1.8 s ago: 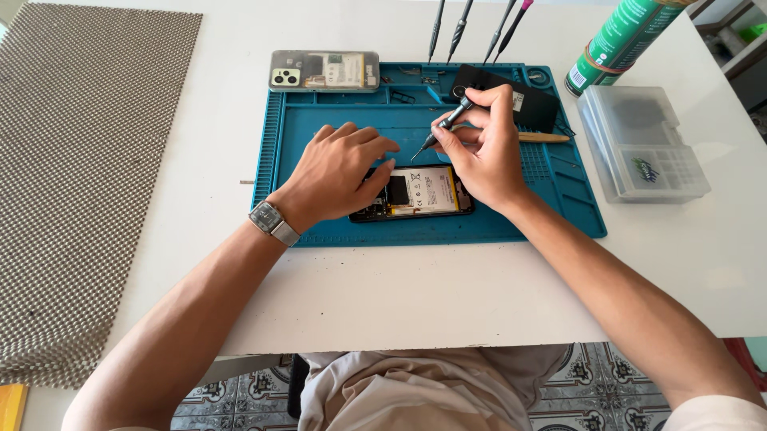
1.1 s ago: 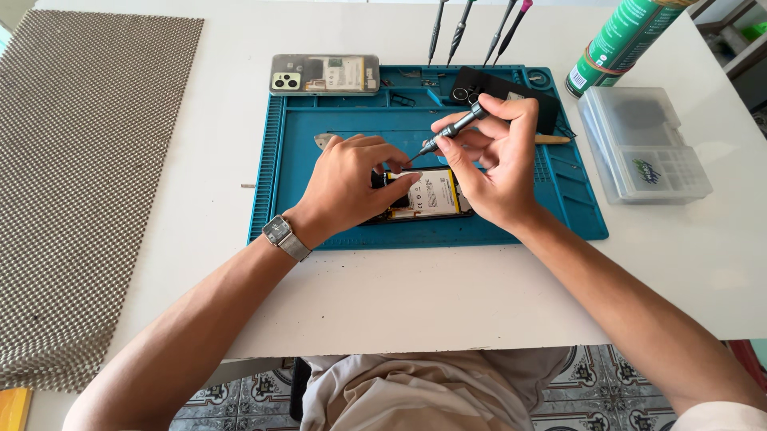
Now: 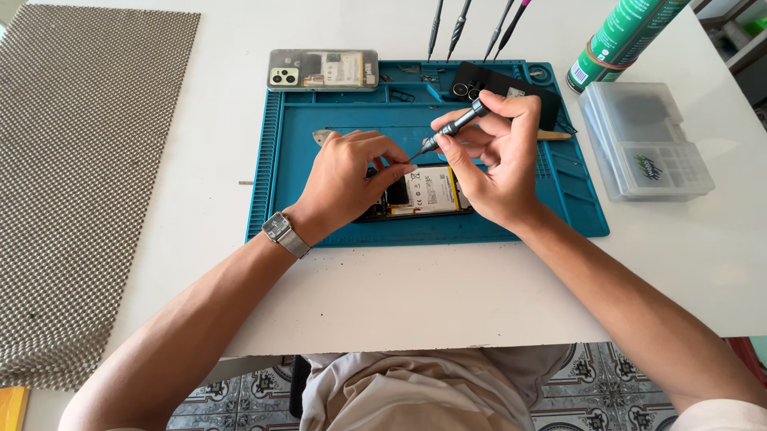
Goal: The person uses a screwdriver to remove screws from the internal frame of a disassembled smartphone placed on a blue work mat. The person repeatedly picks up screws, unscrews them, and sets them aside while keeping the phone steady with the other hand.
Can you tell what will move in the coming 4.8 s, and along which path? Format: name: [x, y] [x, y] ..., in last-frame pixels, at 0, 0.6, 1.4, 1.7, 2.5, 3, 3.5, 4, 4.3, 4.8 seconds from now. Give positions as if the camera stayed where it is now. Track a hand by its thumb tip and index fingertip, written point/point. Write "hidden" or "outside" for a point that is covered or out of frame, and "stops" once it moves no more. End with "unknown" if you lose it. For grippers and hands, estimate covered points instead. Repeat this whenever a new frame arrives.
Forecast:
dark gray precision screwdriver: [448, 129] [441, 136] [401, 160] [398, 163] [388, 170] [389, 169] [393, 165] [403, 161] [404, 161] [415, 144]
left hand: [410, 172]/[399, 167] [410, 171]/[395, 169] [361, 166]/[343, 157] [354, 149]/[342, 148] [353, 136]/[322, 163] [350, 145]/[348, 142] [344, 153]/[357, 144] stops
right hand: [445, 139]/[482, 106] [436, 147]/[471, 121] [400, 174]/[414, 138] [397, 178]/[407, 139] [395, 196]/[393, 143] [397, 194]/[398, 145] [401, 193]/[406, 148] [410, 173]/[424, 152] [409, 172]/[427, 155] [425, 146]/[447, 150]

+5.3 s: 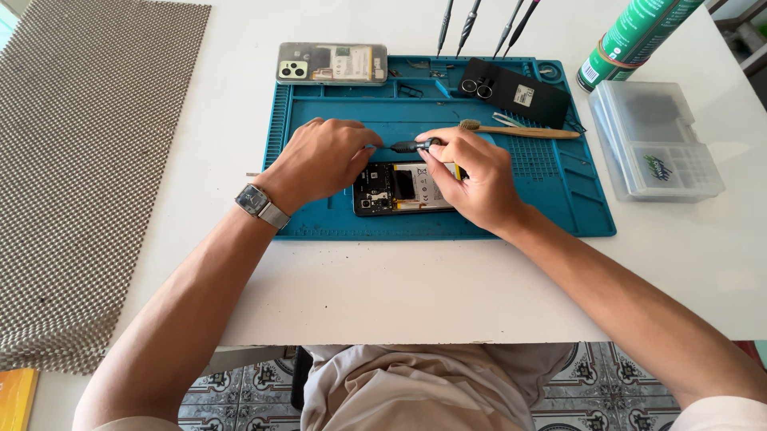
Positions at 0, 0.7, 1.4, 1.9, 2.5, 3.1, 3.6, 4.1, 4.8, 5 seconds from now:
dark gray precision screwdriver: [412, 146] [411, 148] [411, 148] [411, 149] [409, 148] [408, 149] [420, 142] [430, 144] [372, 174] [365, 177]
left hand: [368, 152]/[374, 147] [369, 153]/[375, 148] [368, 152]/[377, 150] [368, 153]/[376, 149] [368, 153]/[377, 149] [369, 152]/[376, 148] [370, 154]/[378, 143] [366, 144]/[378, 142] [358, 141]/[365, 141] [353, 141]/[360, 140]
right hand: [422, 155]/[440, 158] [421, 157]/[439, 159] [421, 157]/[439, 161] [421, 158]/[437, 162] [420, 158]/[437, 165] [419, 159]/[433, 165] [430, 148]/[447, 154] [440, 148]/[458, 132] [381, 170]/[381, 140] [374, 173]/[375, 145]

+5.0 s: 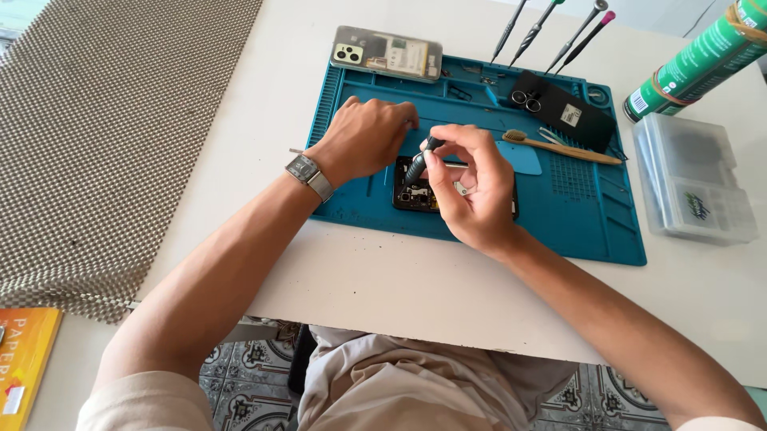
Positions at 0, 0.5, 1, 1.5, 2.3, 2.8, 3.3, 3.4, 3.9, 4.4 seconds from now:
dark gray precision screwdriver: [418, 164] [414, 165] [407, 170] [412, 169] [414, 169] [419, 167] [437, 159] [513, 113] hidden hidden
left hand: [401, 127]/[407, 128] [402, 125]/[406, 126] [403, 124]/[405, 124] [404, 127]/[407, 123] [401, 128]/[408, 120] [398, 122]/[409, 118] [387, 95]/[402, 96] [386, 92]/[402, 96] [389, 98]/[404, 100] [392, 97]/[407, 101]
right hand: [427, 161]/[435, 133] [422, 162]/[427, 139] [413, 182]/[410, 157] [424, 186]/[424, 161] [430, 181]/[437, 177] [434, 184]/[442, 169] [443, 163]/[462, 129] [512, 127]/[533, 84] [532, 387]/[509, 367] outside/[453, 409]

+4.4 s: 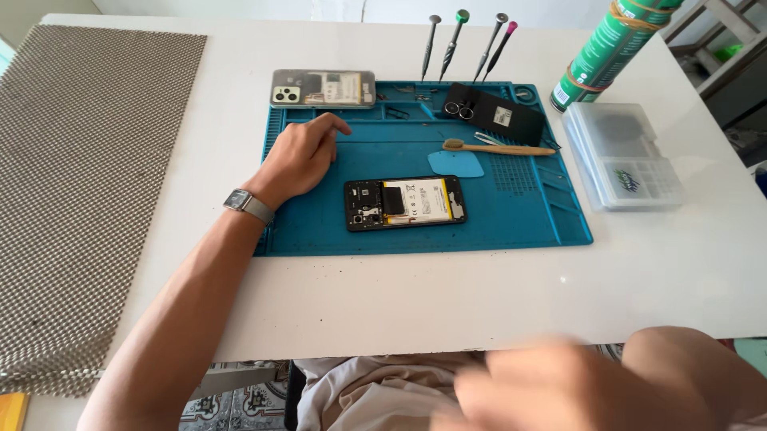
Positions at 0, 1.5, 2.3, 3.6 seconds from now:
opened black smartphone with exposed battery: [404, 202] [412, 160] [411, 188] [426, 185]
bamboo toothbrush: [499, 148] [499, 148] [502, 150] [456, 157]
left hand: [331, 132]/[347, 133] [373, 159]/[362, 147] [370, 206]/[355, 187] [390, 213]/[400, 144]
right hand: outside/[397, 414] [493, 137]/[495, 145] [512, 150]/[512, 142] [456, 162]/[468, 158]

